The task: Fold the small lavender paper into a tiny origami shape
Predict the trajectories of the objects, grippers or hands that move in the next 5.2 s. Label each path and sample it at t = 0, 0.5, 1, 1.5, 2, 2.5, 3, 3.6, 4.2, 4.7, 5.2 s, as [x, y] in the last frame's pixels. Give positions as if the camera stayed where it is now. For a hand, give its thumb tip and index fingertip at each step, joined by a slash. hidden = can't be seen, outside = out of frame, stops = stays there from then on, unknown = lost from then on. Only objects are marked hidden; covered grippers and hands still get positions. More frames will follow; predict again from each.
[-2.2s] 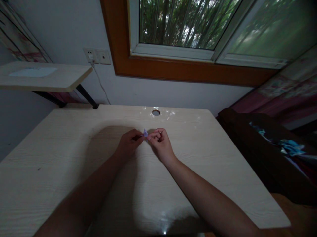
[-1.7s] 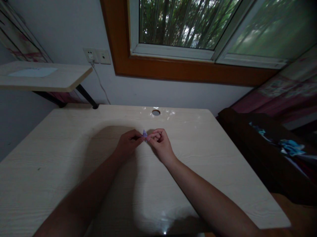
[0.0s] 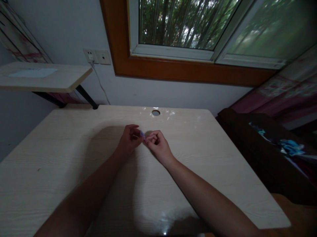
left hand: [144, 138]/[138, 128] [143, 138]/[139, 129] [143, 138]/[140, 132] [143, 139]/[141, 135] [143, 140]/[141, 136] [144, 140]/[142, 136] [144, 140]/[142, 137] [144, 139]/[142, 134] [142, 137]/[142, 136] [143, 138]/[143, 137] [144, 139]/[144, 139]
right hand: [146, 141]/[150, 137] [148, 141]/[149, 137] [146, 141]/[145, 140] stops

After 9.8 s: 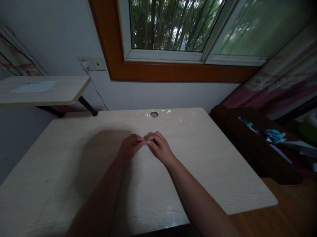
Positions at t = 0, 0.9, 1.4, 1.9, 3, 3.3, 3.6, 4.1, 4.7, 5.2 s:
left hand: [144, 142]/[145, 144] [145, 141]/[146, 144] [144, 139]/[144, 141] [144, 139]/[144, 142] [145, 139]/[145, 141] [145, 140]/[144, 142] [145, 140]/[145, 143] [145, 138]/[145, 140] [144, 138]/[144, 139] [146, 139]/[145, 137]

